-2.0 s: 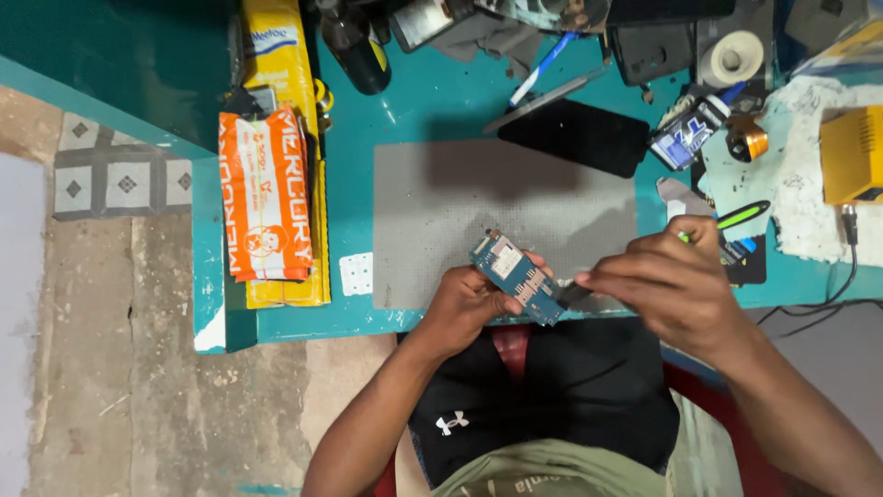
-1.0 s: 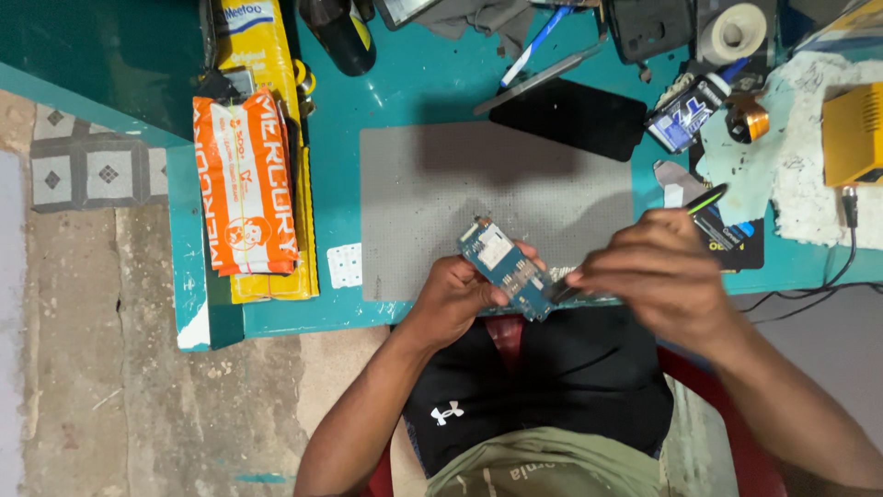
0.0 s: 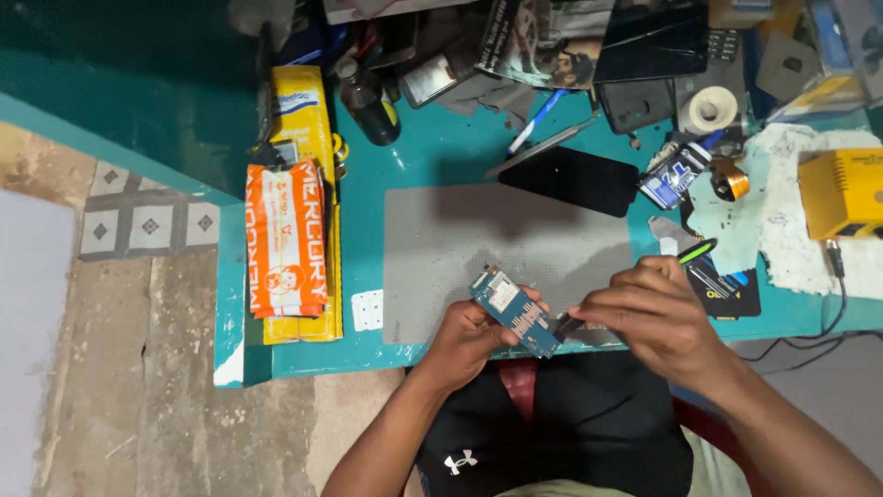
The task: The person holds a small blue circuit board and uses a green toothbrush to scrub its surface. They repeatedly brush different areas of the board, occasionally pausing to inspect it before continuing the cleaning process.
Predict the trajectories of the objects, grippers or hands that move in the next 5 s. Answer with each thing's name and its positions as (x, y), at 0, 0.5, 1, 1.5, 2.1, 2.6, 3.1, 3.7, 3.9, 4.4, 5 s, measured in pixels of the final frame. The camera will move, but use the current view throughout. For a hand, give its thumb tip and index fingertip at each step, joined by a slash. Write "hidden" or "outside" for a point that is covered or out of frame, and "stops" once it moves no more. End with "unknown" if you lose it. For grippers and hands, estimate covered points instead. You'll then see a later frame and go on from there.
green and black toothbrush: (640, 282) (641, 282) (649, 260) (630, 274) (647, 275) stops
left hand: (518, 338)/(531, 303) (520, 336)/(532, 299) (518, 332)/(531, 295) (520, 332)/(533, 294) (526, 331)/(537, 296) stops
right hand: (602, 320)/(584, 309) (594, 318)/(577, 307) (616, 290)/(579, 289) (598, 304)/(571, 304) (597, 309)/(574, 310) (590, 306)/(568, 297) (587, 307)/(564, 300) (584, 314)/(565, 305) (578, 315)/(559, 307) (576, 316)/(558, 309) (591, 316)/(572, 309)

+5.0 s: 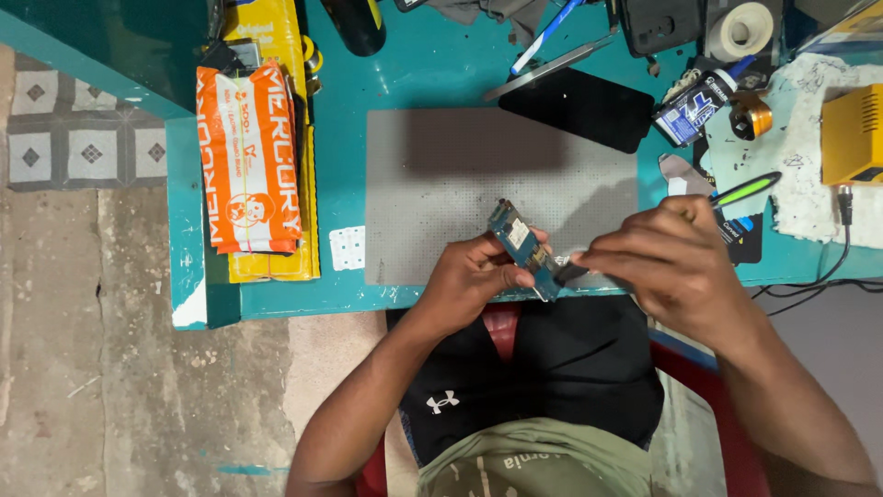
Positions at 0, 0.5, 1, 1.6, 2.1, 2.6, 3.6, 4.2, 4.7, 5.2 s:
small blue circuit board: (524, 250) (522, 253) (513, 258) (512, 261) (510, 260) (503, 251) (491, 250) (495, 243) stops
green and black toothbrush: (669, 224) (652, 237) (628, 267) (623, 268) (668, 216) (623, 194) (620, 198) (620, 207) (614, 207) (612, 209)
left hand: (530, 277)/(540, 243) (528, 280)/(539, 243) (525, 289)/(532, 239) (522, 291)/(532, 241) (515, 289)/(528, 242) (497, 276)/(528, 239) (475, 263)/(518, 232) (478, 262)/(520, 235) (486, 260)/(526, 233) (491, 265)/(525, 234)
right hand: (601, 266)/(582, 259) (601, 271)/(576, 264) (588, 288)/(564, 282) (588, 286)/(562, 284) (659, 227)/(628, 210) (577, 193)/(593, 140) (596, 230)/(599, 197) (634, 242)/(609, 209) (635, 241)/(608, 208) (628, 242)/(605, 215)

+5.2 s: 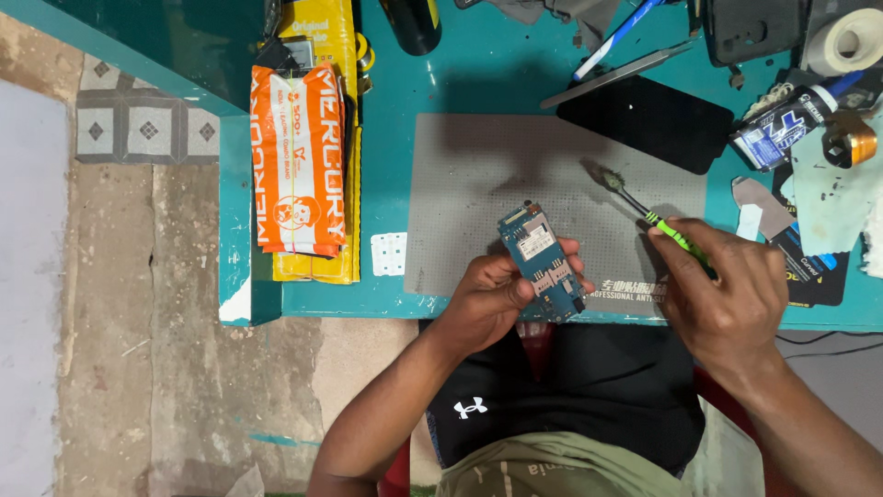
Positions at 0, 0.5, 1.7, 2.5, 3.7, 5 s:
green and black toothbrush: (666, 231) (674, 230) (677, 218) (670, 215) (674, 227) (677, 198)
right hand: (680, 266)/(658, 237) (683, 263)/(662, 232) (690, 278)/(679, 241) (679, 269)/(669, 228) (676, 267)/(671, 237) (691, 264)/(677, 215)

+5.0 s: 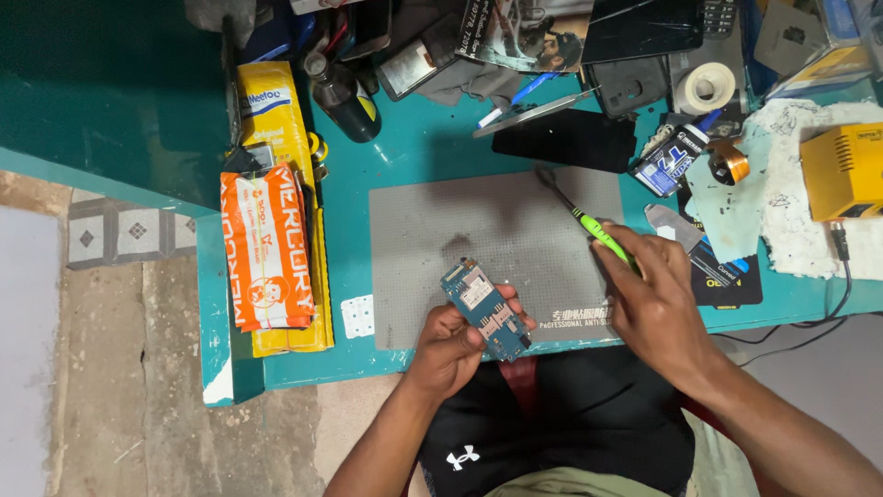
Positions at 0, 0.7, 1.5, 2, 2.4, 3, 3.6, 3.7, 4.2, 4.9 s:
green and black toothbrush: (593, 228) (610, 232) (614, 234) (627, 211) (587, 228) stops
black 6D screen protector pack: (566, 139) (566, 139) (566, 139) (566, 139) (566, 139) (554, 155) (585, 86) (617, 80) (631, 82) (624, 91)
right hand: (623, 283)/(598, 242) (626, 277)/(614, 249) (628, 282)/(621, 246) (634, 267)/(632, 225) (608, 282)/(597, 245) (582, 188)/(584, 134) (669, 98)/(663, 91) (686, 91)/(680, 83) (650, 112)/(663, 78) (756, 62)/(758, 46)

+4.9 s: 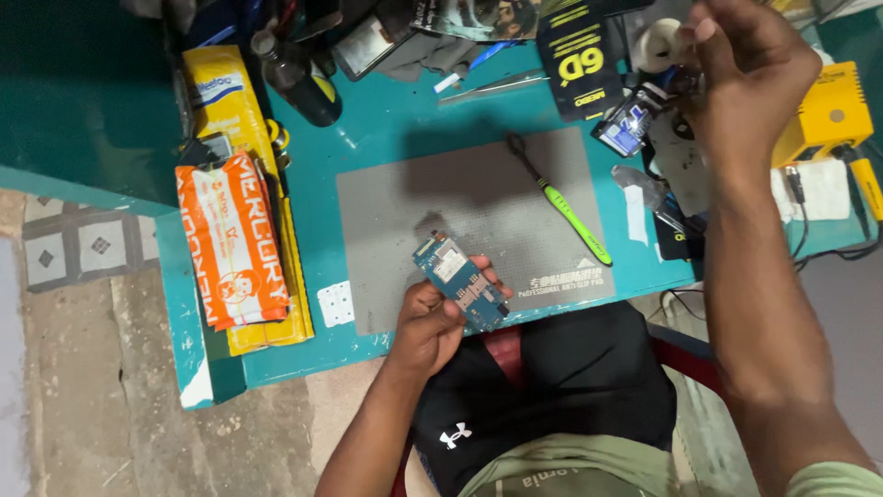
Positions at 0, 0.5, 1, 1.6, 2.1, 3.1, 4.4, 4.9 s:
small white paper strip: (635, 214) (635, 214) (635, 214) (635, 214) (635, 214) (630, 196) (607, 219) (607, 219)
right hand: (703, 16)/(703, 1) (645, 205)/(653, 192) (652, 206)/(654, 194) (648, 208)/(656, 190) (629, 234)/(627, 211) (662, 215)/(661, 159) (660, 231)/(636, 199) (652, 239)/(623, 208)

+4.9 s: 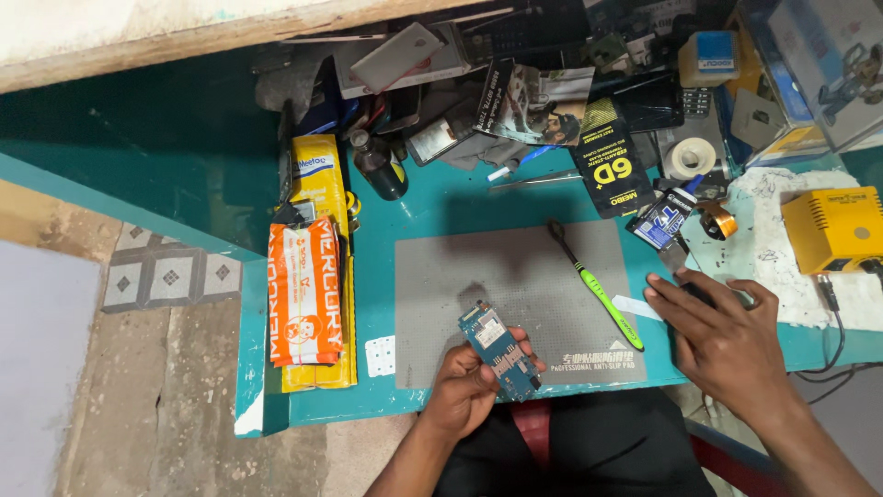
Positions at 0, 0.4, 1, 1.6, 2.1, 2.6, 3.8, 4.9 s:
small white paper strip: (636, 306) (636, 306) (636, 306) (636, 306) (654, 275) (638, 277) stops
right hand: (680, 327)/(651, 295) (688, 320)/(661, 286) (650, 324)/(647, 299) (648, 332)/(643, 314) (665, 318)/(669, 287) (651, 332)/(653, 294) (663, 320)/(681, 263) (654, 324)/(656, 270)

